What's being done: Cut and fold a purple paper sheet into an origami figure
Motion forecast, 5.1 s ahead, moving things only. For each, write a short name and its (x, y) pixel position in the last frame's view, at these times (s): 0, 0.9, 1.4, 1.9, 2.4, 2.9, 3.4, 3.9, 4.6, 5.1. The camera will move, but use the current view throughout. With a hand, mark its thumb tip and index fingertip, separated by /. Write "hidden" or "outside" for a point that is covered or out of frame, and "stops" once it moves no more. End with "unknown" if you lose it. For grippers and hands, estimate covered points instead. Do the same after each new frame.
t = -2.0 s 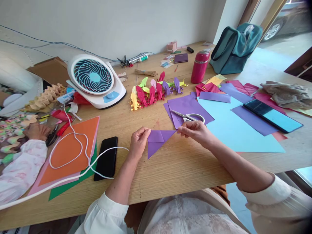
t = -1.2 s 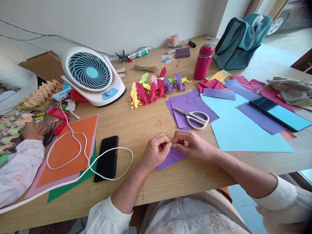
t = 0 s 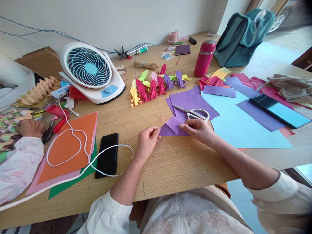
folded purple paper triangle: (173, 128) (180, 154) (176, 153) (178, 158) (178, 156) (179, 156) (180, 155) (182, 155) (181, 155) (178, 156)
left hand: (160, 129)/(161, 134) (169, 137)/(172, 141) (163, 135)/(168, 138) (182, 161)/(177, 153) (180, 159)/(176, 151) (181, 159)/(177, 149) (179, 152)/(177, 149) (179, 151)/(176, 150) (175, 150)/(171, 148) (168, 150)/(168, 150)
right hand: (178, 126)/(191, 132) (178, 144)/(176, 143) (179, 145)/(181, 146) (179, 148)/(178, 147) (183, 147)/(181, 147) (185, 151)/(181, 146) (191, 145)/(191, 146) (187, 146)/(185, 145) (183, 146)/(186, 148) (181, 151)/(185, 152)

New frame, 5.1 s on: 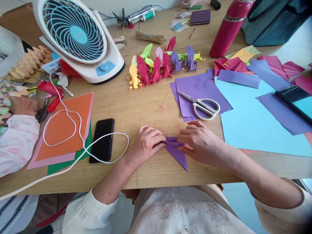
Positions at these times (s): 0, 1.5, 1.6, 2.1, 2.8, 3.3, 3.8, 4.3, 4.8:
folded purple paper triangle: (176, 151) (180, 147) stops
left hand: (166, 143)/(166, 142) (161, 139)/(158, 140) (161, 139)/(158, 140) (159, 137)/(157, 139) (162, 145)/(170, 140) (166, 155)/(172, 145) (163, 155)/(171, 145) stops
right hand: (180, 145)/(184, 147) (179, 136)/(185, 139) (179, 136)/(184, 139) (180, 134)/(184, 138) stops

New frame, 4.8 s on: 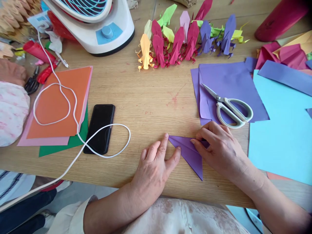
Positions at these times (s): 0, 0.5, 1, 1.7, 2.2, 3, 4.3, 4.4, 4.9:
left hand: (165, 160)/(178, 148) (174, 159)/(174, 138) (173, 158)/(172, 137) (176, 158)/(176, 138) (177, 160)/(178, 139) (181, 164)/(185, 144) (184, 170)/(190, 147) (184, 169)/(191, 147) (191, 173)/(195, 150)
right hand: (195, 138)/(199, 143) (196, 138)/(199, 143) (196, 137)/(199, 144) (196, 137)/(198, 143) (196, 137)/(199, 144) (207, 136)/(207, 143) (211, 136)/(214, 140) stops

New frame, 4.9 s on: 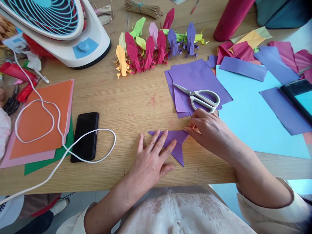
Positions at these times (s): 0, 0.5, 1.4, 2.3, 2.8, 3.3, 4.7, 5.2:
left hand: (174, 163)/(176, 142) (180, 170)/(181, 143) (180, 169)/(182, 145) (176, 164)/(176, 138) (177, 164)/(170, 137) (179, 166)/(174, 138) (174, 139)/(174, 130) (185, 135)/(190, 132)
right hand: (187, 126)/(192, 131) (188, 126)/(193, 132) (187, 153)/(178, 147) (181, 155)/(178, 141) (179, 156)/(177, 141) (180, 154)/(178, 140) (196, 146)/(192, 135) (183, 128)/(185, 129)

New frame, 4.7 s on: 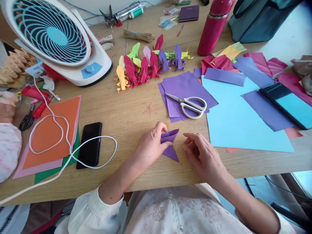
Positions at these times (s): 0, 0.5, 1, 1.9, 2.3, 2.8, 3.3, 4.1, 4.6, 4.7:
folded purple paper triangle: (170, 143) (173, 141) (171, 149) (173, 153) (169, 140) (170, 135) stops
left hand: (169, 142)/(168, 134) (176, 137)/(181, 134) (172, 142)/(175, 144) (176, 145)/(167, 152) (171, 133)/(166, 142) (170, 133)/(169, 132) (170, 131)/(161, 138) (168, 129)/(165, 133) stops
right hand: (187, 147)/(183, 137) (172, 131)/(176, 131) (173, 129)/(172, 126) (172, 133)/(175, 131) (171, 135)/(176, 137) (170, 133)/(176, 136) stops

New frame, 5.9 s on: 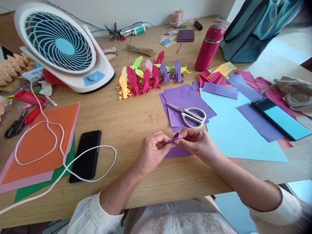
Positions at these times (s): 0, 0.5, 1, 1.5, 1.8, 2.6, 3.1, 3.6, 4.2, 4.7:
folded purple paper triangle: (176, 146) (177, 147) (178, 149) (173, 146) (169, 144) (161, 157) (174, 135) (178, 134) (181, 132) (178, 130)
left hand: (176, 143)/(171, 149) (176, 144)/(170, 151) (176, 146)/(169, 152) (174, 141)/(167, 146) (174, 140)/(168, 143) (166, 134)/(163, 138) (170, 137)/(165, 142) (171, 139)/(167, 143) (166, 132)/(161, 136) (161, 131)/(154, 137)
right hand: (174, 143)/(178, 142) (175, 141)/(179, 142) (177, 140)/(183, 140) (177, 138)/(178, 142) (172, 146)/(177, 148) (168, 154)/(176, 156) (175, 136)/(182, 141) (171, 142)/(172, 140) (179, 133)/(178, 136) (188, 124)/(191, 130)

